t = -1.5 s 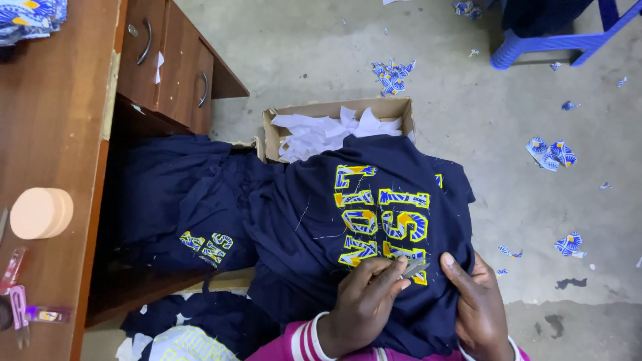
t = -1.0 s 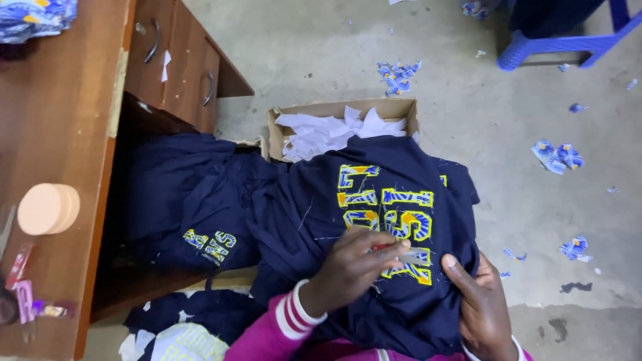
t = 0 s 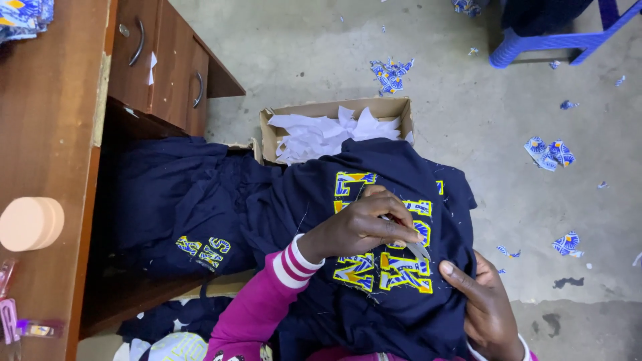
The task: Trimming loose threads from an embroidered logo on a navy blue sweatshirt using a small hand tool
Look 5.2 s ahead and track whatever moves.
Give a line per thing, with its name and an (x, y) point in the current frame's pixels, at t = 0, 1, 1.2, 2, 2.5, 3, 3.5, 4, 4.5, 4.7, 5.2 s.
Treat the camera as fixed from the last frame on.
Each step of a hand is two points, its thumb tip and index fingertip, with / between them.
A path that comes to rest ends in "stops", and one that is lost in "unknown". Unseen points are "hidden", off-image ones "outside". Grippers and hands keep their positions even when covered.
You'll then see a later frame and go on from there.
navy sweatshirt with ISK LIONS logo: (373, 249) (374, 231) (375, 231) (375, 231) (377, 233) (375, 230) (369, 216) (383, 242) stops
small thread snips with red handle: (411, 244) (408, 262) (403, 263) (410, 262) (408, 255) (358, 273) (356, 315) (388, 317) (392, 315) (387, 321) (374, 318)
left hand: (407, 241)/(420, 239) (410, 269)/(401, 248) (407, 270)/(399, 252) (407, 272)/(405, 257) (398, 255)/(410, 245) (360, 287)/(353, 260) (354, 327)/(345, 296) (384, 323)/(378, 305) (390, 320)/(383, 311) (387, 332)/(379, 311) (377, 324)/(370, 307)
right hand: (441, 264)/(433, 244) (442, 266)/(437, 236) (441, 268)/(437, 241) (442, 270)/(439, 257) (444, 264)/(433, 236) (428, 236)/(406, 213) (414, 278)/(389, 254) (410, 296)/(428, 249) (409, 300)/(423, 273) (410, 301)/(431, 259) (416, 291)/(424, 254)

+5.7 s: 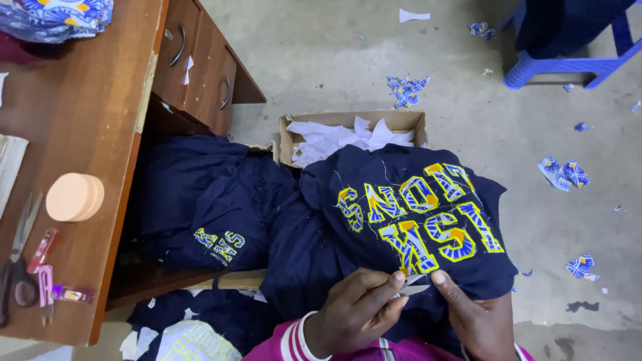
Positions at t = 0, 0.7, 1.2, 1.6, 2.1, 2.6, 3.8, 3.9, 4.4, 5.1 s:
navy sweatshirt with ISK LIONS logo: (403, 227) (399, 229) (407, 234) (404, 239) (401, 241) stops
small thread snips with red handle: (404, 288) (406, 288) (417, 297) (414, 288) (419, 282) (419, 283) (411, 280) (411, 280) (412, 283) (410, 285)
left hand: (403, 297)/(400, 276) (402, 295)/(401, 279) (416, 303)/(419, 281) (410, 297)/(415, 278) (407, 284)/(426, 276) (406, 284)/(420, 276) (404, 281)/(410, 267) (402, 279)/(410, 268) (403, 281)/(412, 271) (404, 285)/(412, 274)
right hand: (434, 268)/(441, 235) (424, 284)/(432, 246) (477, 269)/(480, 238) (473, 279)/(468, 239) (462, 295)/(463, 278) (455, 294)/(463, 270) (452, 301)/(458, 281) (451, 301)/(456, 282) (451, 297)/(460, 273) (452, 287)/(458, 261)

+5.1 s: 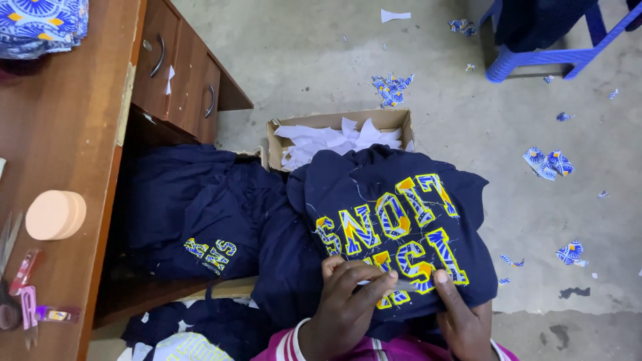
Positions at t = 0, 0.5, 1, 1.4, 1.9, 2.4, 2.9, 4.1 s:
navy sweatshirt with ISK LIONS logo: (385, 242) (385, 245) (385, 246) (384, 247) (382, 248) (381, 245) (382, 246) (384, 218)
small thread snips with red handle: (394, 285) (395, 272) (399, 272) (381, 282) (380, 282) (382, 278) (380, 281) (322, 253)
left hand: (389, 285)/(395, 274) (386, 272)/(395, 260) (375, 270)/(398, 264) (380, 286)/(380, 267) (379, 286)/(380, 271) (376, 282)/(376, 269) (372, 283)/(372, 271) (329, 264)/(314, 243)
right hand: (438, 284)/(443, 258) (428, 293)/(439, 260) (430, 293)/(441, 261) (438, 279)/(435, 241) (435, 281)/(435, 247) (434, 281)/(434, 248) (438, 280)/(435, 245) (457, 223)/(461, 202)

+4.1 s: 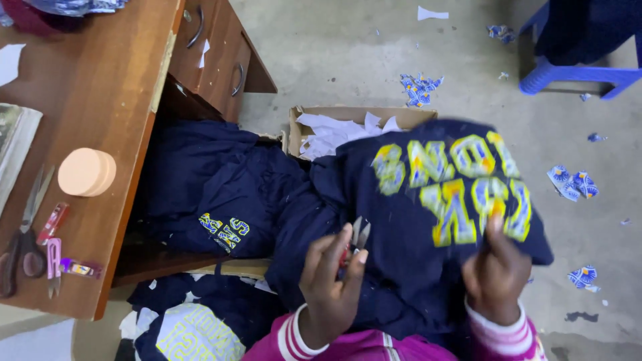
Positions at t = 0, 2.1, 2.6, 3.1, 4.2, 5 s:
navy sweatshirt with ISK LIONS logo: (416, 216) (392, 219) (397, 230) (407, 237) (406, 239) (398, 242)
small thread snips with red handle: (355, 242) (389, 244) (393, 262) (378, 235) (397, 245) (392, 272)
left hand: (361, 254)/(349, 231) (387, 255)/(379, 240) (395, 273)/(388, 251) (389, 255)/(408, 251) (394, 257)/(415, 254) (391, 283)/(386, 268)
right hand: (494, 228)/(501, 208) outside/(404, 317) (408, 277)/(419, 235) (428, 297)/(430, 241) (433, 298)/(437, 259) (432, 294)/(418, 261)

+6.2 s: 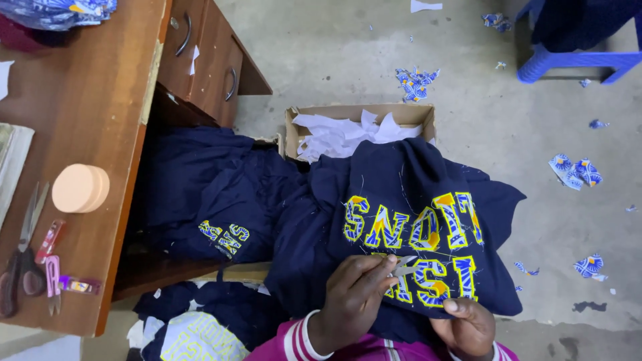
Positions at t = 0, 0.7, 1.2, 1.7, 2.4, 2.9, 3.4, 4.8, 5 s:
small thread snips with red handle: (397, 267) (404, 264) (398, 264) (397, 259) (406, 268) (406, 265) (362, 277) (398, 266) (404, 272)
left hand: (394, 277)/(393, 259) (398, 271)/(400, 258) (393, 271)/(393, 256) (389, 262)/(392, 253) (399, 275)/(400, 260) (392, 274)/(402, 264) (359, 293)/(356, 273) (398, 274)/(399, 254) (404, 278)/(406, 258)
right hand: (445, 300)/(432, 250) (446, 301)/(429, 254) (442, 300)/(428, 260) (446, 302)/(430, 255) (433, 312)/(440, 302) (440, 296)/(448, 258) (451, 251)/(416, 216) (452, 286)/(448, 259) (447, 298)/(449, 267)

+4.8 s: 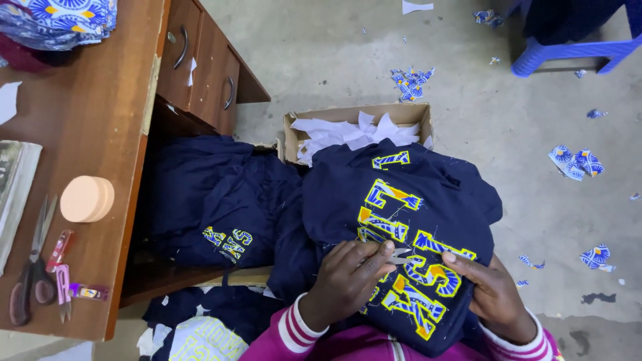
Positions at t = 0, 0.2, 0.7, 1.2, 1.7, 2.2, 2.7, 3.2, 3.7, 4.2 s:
small thread snips with red handle: (392, 256) (398, 261) (396, 258) (402, 259) (404, 261) (411, 268) (420, 272) (407, 268) stops
left hand: (393, 264)/(392, 244) (399, 268)/(399, 248) (395, 267)/(392, 248) (398, 264)/(399, 250) (405, 272)/(399, 251) (406, 274)/(406, 256) (417, 280)/(418, 262) (406, 284)/(406, 262) stops
right hand: (448, 275)/(444, 249) (444, 287)/(444, 256) (445, 287)/(444, 256) (447, 287)/(445, 264) (447, 263)/(439, 242) (451, 250)/(434, 237) (457, 241)/(437, 248) (474, 227)/(440, 225) (477, 228)/(446, 239) (470, 250)/(457, 228)

